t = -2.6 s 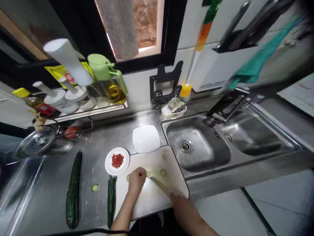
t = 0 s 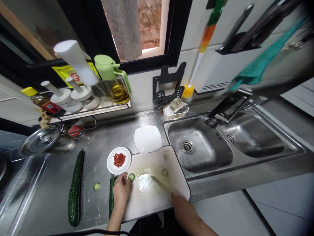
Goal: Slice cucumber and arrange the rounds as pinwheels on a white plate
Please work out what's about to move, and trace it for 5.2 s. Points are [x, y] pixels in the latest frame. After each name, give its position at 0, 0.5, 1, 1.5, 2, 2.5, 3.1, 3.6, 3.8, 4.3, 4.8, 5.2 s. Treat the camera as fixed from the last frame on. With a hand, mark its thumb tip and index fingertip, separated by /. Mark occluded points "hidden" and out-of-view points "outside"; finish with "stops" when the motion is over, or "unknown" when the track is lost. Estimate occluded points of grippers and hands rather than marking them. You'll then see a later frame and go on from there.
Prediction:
kitchen knife with black handle: [165, 187] [170, 191] [174, 190] [173, 191] [166, 187] [159, 183] [156, 181] [156, 182] [159, 183] [161, 185] [159, 186] [162, 181]
thin cucumber slice: [164, 172] [165, 173] [166, 173] [165, 173] [149, 173] [149, 172] [148, 173] [148, 173] [148, 173] [139, 173] [132, 177] [132, 177]
left hand: [128, 178]/[127, 176] [162, 172]/[164, 169] [164, 171]/[166, 171] [163, 172]/[165, 172] [146, 173]/[148, 176] [144, 172]/[147, 174] [144, 172]/[147, 174] [144, 173]/[147, 173] [144, 173]/[147, 173] [137, 174]/[138, 172] [127, 178]/[128, 176] [127, 178]/[128, 176]

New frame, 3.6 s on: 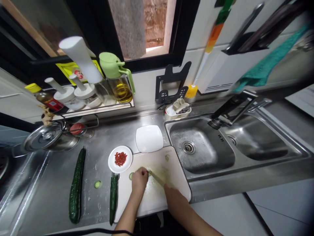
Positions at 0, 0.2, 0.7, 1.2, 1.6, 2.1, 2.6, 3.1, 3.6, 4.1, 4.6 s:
kitchen knife with black handle: [161, 183] [164, 184] [166, 186] [164, 187] [168, 182] [174, 172] [171, 169] [170, 164] stops
white square plate: [149, 138] [149, 138] [149, 138] [149, 138] [149, 138] [149, 138] [149, 138] [149, 138] [150, 139] [150, 140] [154, 168]
thin cucumber slice: [149, 172] [149, 172] [140, 172] [133, 176] stops
left hand: [145, 172]/[148, 173] [145, 172]/[148, 173] [138, 173]/[139, 171] [128, 177]/[129, 175] [128, 177]/[129, 175] [128, 178]/[129, 175] [128, 177]/[130, 174] [136, 159]/[134, 155] [142, 146]/[138, 145] [140, 149]/[138, 148] [142, 179]/[141, 176]
right hand: [173, 195]/[165, 189] [176, 198]/[168, 190] [180, 202]/[171, 192] [181, 202]/[171, 195] [179, 197]/[173, 182] [179, 181]/[176, 169] [178, 180]/[174, 169] [171, 162]/[170, 158] [163, 141]/[163, 139] [166, 144]/[164, 143] [169, 174]/[169, 166]

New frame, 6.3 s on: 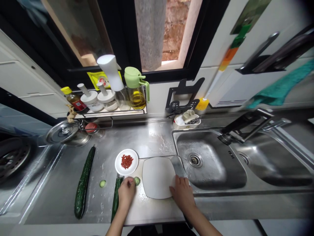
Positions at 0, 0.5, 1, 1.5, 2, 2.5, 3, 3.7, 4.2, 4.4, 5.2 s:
thin cucumber slice: [137, 180] [147, 181] [155, 180] [158, 178] [159, 168] [158, 164] stops
left hand: [133, 180]/[134, 181] [145, 181]/[144, 181] [153, 175]/[152, 181] [158, 176]/[157, 174] [156, 163]/[158, 164] [155, 160]/[157, 159] [155, 162]/[157, 160] [154, 170]/[158, 162] [141, 174]/[141, 169] [135, 181]/[133, 179] [139, 179]/[137, 181]
right hand: [174, 186]/[175, 179] [167, 182]/[165, 174] [160, 180]/[159, 182] [162, 179]/[161, 182] [163, 168]/[161, 168] [162, 164]/[160, 165] [162, 164]/[160, 166] [163, 173]/[158, 166] [165, 176]/[161, 170] [165, 180]/[161, 175] [163, 183]/[158, 180]

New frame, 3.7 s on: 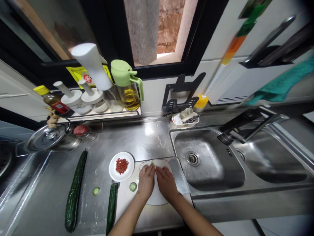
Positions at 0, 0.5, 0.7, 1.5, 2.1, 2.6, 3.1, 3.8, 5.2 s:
thin cucumber slice: [133, 186] [133, 186] [133, 186] [135, 185] [152, 184] [157, 183] [155, 173] [155, 166] [155, 165]
left hand: [151, 174]/[155, 165] [137, 180]/[137, 174] [131, 188]/[129, 185] [135, 186]/[133, 188] [151, 181]/[150, 184] [155, 183]/[156, 180] [154, 175]/[153, 174] [150, 169]/[151, 165] [150, 168]/[153, 169]
right hand: [160, 176]/[155, 169] [163, 180]/[158, 174] [163, 184]/[158, 179] [161, 189]/[155, 185] [155, 184]/[154, 186] [159, 182]/[158, 184] [160, 171]/[159, 174] [158, 162]/[157, 164] [162, 162]/[159, 162]

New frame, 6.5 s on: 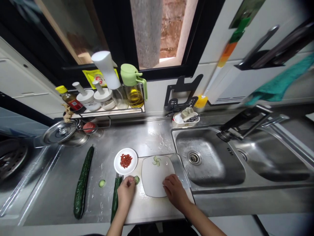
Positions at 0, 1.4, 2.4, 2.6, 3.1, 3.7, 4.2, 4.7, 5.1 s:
thin cucumber slice: [136, 180] [165, 181] [169, 173] stops
left hand: [134, 180]/[134, 181] [164, 181]/[163, 178] [166, 174]/[166, 176] [165, 175]/[166, 176] [167, 177]/[170, 176] [166, 176]/[169, 177] [161, 177]/[165, 175] [134, 183]/[132, 179] [134, 181]/[134, 181]
right hand: [166, 185]/[163, 186] [170, 182]/[168, 182] [173, 170]/[172, 171] [173, 170]/[172, 172] [177, 179]/[172, 172] [175, 180]/[172, 171] [175, 181]/[172, 172] [169, 193]/[166, 187] [168, 195]/[164, 190]

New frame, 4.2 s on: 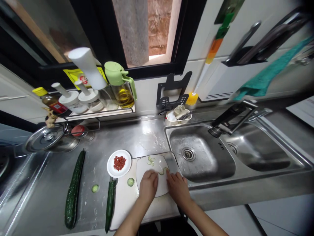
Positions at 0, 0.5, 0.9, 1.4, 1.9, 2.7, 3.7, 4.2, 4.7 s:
thin cucumber slice: [130, 182] [130, 182] [131, 181] [132, 181] [153, 187] [162, 182] [163, 172] stops
left hand: [155, 177]/[159, 174] [128, 185]/[127, 180] [129, 183]/[128, 183] [132, 183]/[131, 183] [153, 186]/[151, 186] [161, 181]/[160, 179] [160, 168]/[162, 169] stops
right hand: [169, 180]/[166, 170] [163, 192]/[160, 186] [162, 194]/[159, 189] [160, 194]/[156, 192] [156, 185]/[155, 185] [168, 186]/[166, 187] [167, 175]/[166, 176] stops

